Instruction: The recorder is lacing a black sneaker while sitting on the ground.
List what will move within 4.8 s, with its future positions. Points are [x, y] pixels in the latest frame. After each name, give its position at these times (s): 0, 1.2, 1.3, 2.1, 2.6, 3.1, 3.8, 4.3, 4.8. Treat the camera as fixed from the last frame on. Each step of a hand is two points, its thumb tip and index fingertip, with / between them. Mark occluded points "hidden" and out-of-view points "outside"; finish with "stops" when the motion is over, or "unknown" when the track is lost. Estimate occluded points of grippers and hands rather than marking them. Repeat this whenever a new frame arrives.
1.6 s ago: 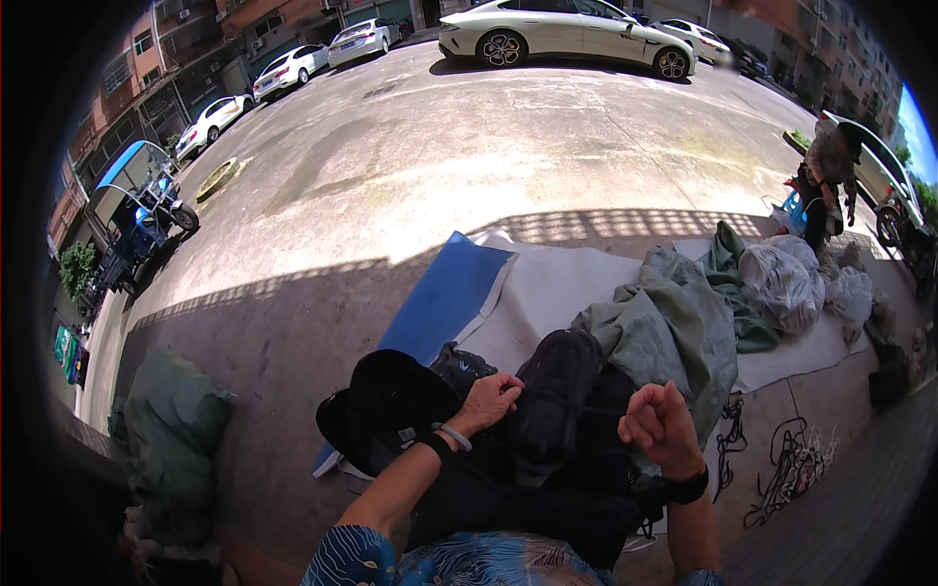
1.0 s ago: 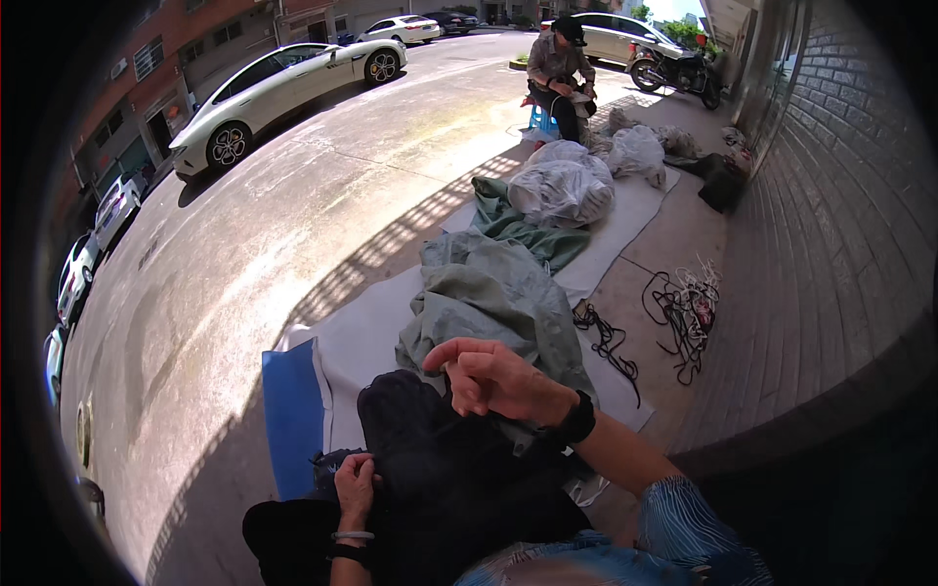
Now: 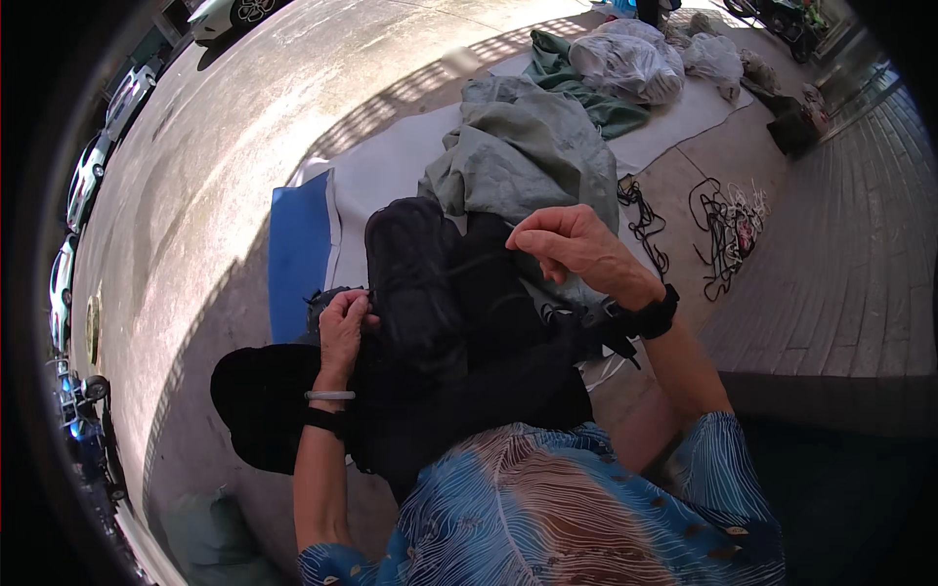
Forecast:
dark flat shoelace: [466, 264] [420, 291] [415, 293] [415, 288] [415, 286] [415, 287] [402, 287] stops
left hand: [362, 296]/[369, 298] [375, 319]/[381, 321] [375, 321]/[382, 321] [373, 301]/[374, 301] [369, 292]/[374, 295] [370, 300]/[368, 296] [371, 301]/[365, 296] [371, 306]/[368, 309] [388, 319]/[368, 298]
right hand: [521, 239]/[515, 254] [471, 313]/[470, 308] [464, 313]/[464, 308] [457, 294]/[449, 283] [452, 304]/[448, 295] [467, 300]/[469, 295] [437, 280]/[438, 278] [432, 285]/[436, 282] [437, 296]/[442, 270]

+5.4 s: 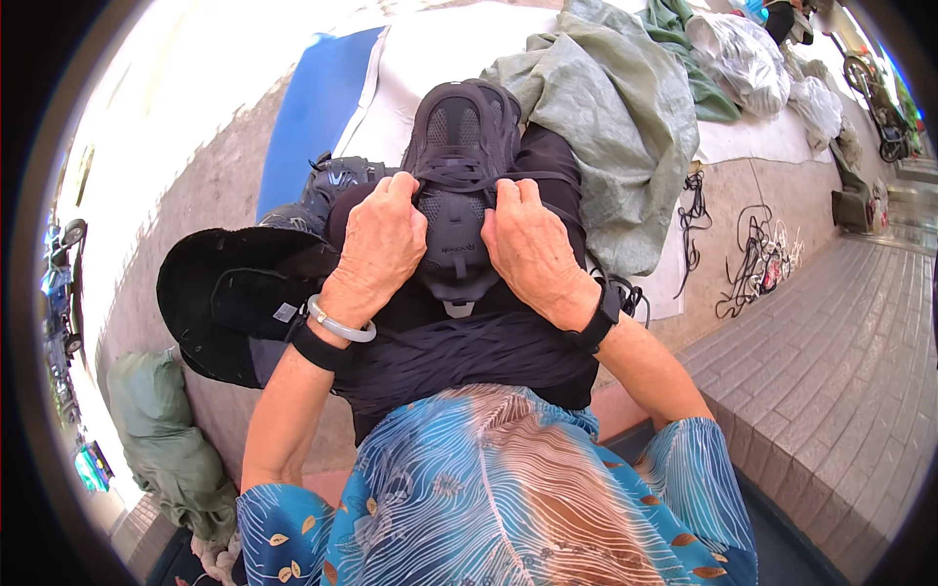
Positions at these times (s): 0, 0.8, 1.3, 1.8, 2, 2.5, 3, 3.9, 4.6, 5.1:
dark flat shoelace: [460, 180] [463, 179] [463, 177] [463, 168] [464, 165] [479, 184] [516, 257] [426, 246] [465, 204] [461, 201]
left hand: [410, 207]/[413, 186] [418, 197]/[425, 186] [439, 214]/[441, 209] [475, 207]/[466, 191] [478, 207]/[466, 192] [485, 318]/[473, 329] [464, 252]/[502, 296] [470, 376]/[470, 401] [425, 195]/[417, 183] [429, 186]/[427, 176]
right hand: [485, 224]/[503, 203] [496, 191]/[502, 189] [480, 222]/[500, 200] [502, 210]/[497, 193] [505, 206]/[499, 190] [494, 273]/[460, 238] [815, 545]/[787, 545] [480, 260]/[469, 283] [464, 275]/[464, 302] [452, 275]/[449, 297]

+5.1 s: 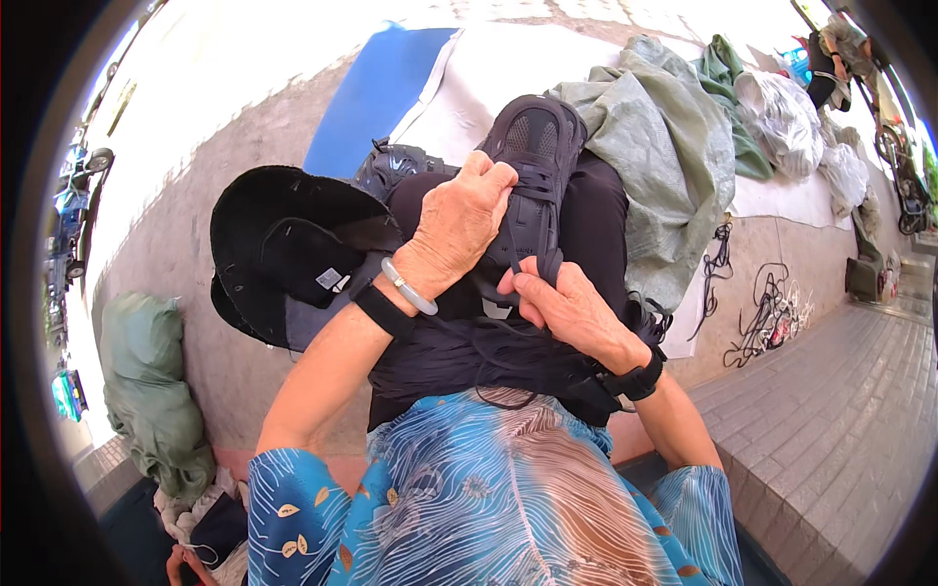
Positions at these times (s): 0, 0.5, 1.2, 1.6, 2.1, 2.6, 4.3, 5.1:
black sneaker: [525, 195] [571, 207] [529, 200] [527, 192] [527, 200] stops
dark flat shoelace: [539, 209] [581, 226] [527, 213] [527, 198] [527, 182] [531, 183] [541, 243] [539, 248]
left hand: [508, 190]/[508, 180] [554, 216]/[544, 225] [501, 203]/[496, 192] [532, 246]/[515, 236] [511, 195]/[495, 200] [508, 192]/[500, 186] [551, 344]/[523, 353] [550, 387]/[523, 398]
right hand: [521, 278]/[512, 299] [598, 278]/[595, 293] [509, 313]/[519, 316] [489, 326]/[508, 321] [557, 233]/[558, 201] [545, 250]/[533, 203] [544, 287]/[526, 288] [545, 273]/[511, 273]

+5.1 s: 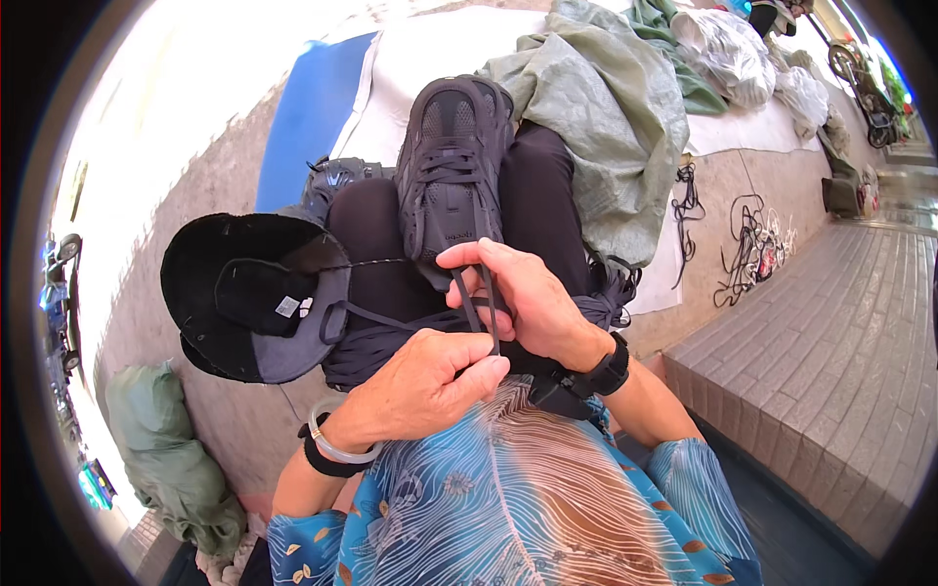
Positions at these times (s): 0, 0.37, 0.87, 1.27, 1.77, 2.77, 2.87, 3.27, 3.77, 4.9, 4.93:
dark flat shoelace: [463, 227] [467, 230] [465, 247] [448, 189] [477, 187] [447, 181] [456, 190] [454, 181] [442, 174] [449, 171] [449, 171]
left hand: [503, 367]/[480, 383] [523, 392]/[511, 423] [455, 381]/[448, 409] [86, 334]/[100, 360] unknown
right hand: [476, 251]/[446, 259] [459, 360]/[444, 340] [510, 222]/[486, 238] [597, 191]/[592, 209] [604, 182]/[604, 182] [711, 48]/[707, 130] [687, 90]/[679, 153] [626, 174]/[619, 185] [475, 199]/[473, 183] [478, 204]/[478, 194] [478, 209]/[476, 197]

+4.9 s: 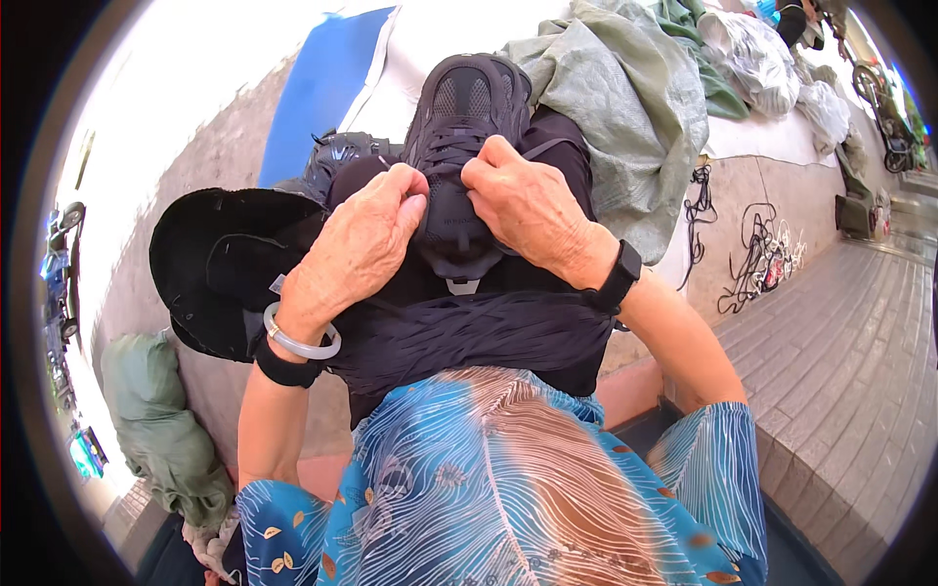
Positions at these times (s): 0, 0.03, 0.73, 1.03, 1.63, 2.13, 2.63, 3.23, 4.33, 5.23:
left hand: [419, 197]/[412, 199] [412, 194]/[410, 197] [429, 171]/[422, 158] [431, 171]/[424, 160] [417, 152]/[412, 150] [379, 165]/[381, 148] [385, 170]/[378, 173] [392, 163]/[386, 166] [407, 159]/[400, 170] [416, 163]/[407, 174]
right hand: [481, 189]/[482, 179] [481, 194]/[480, 181] [504, 196]/[502, 186] [504, 192]/[498, 182] [511, 157]/[517, 158] [510, 260]/[524, 233] [553, 220]/[556, 203] [526, 185]/[524, 180] [507, 164]/[510, 170] [502, 175]/[510, 178]

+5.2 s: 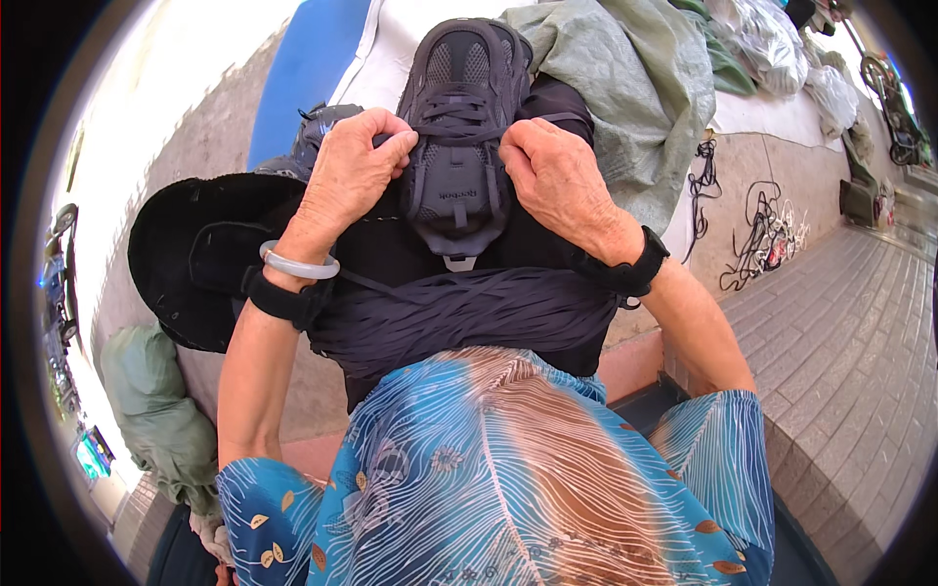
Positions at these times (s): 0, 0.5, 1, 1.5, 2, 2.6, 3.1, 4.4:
dark flat shoelace: [457, 129] [457, 128] [462, 120] [460, 122] [457, 123] [457, 110] [458, 115] [475, 123]
left hand: [414, 133]/[404, 145] [413, 146]/[397, 136] [411, 159]/[407, 128] [407, 162]/[403, 134] [420, 170]/[402, 138] [402, 160]/[404, 132] [425, 180]/[415, 152] [429, 162]/[418, 165]
right hand: [507, 145]/[515, 149] [495, 149]/[514, 138] [507, 159]/[520, 139] [507, 169]/[497, 136] [454, 216]/[457, 208] [436, 154]/[450, 146] [445, 169]/[460, 169] [536, 190]/[510, 178]

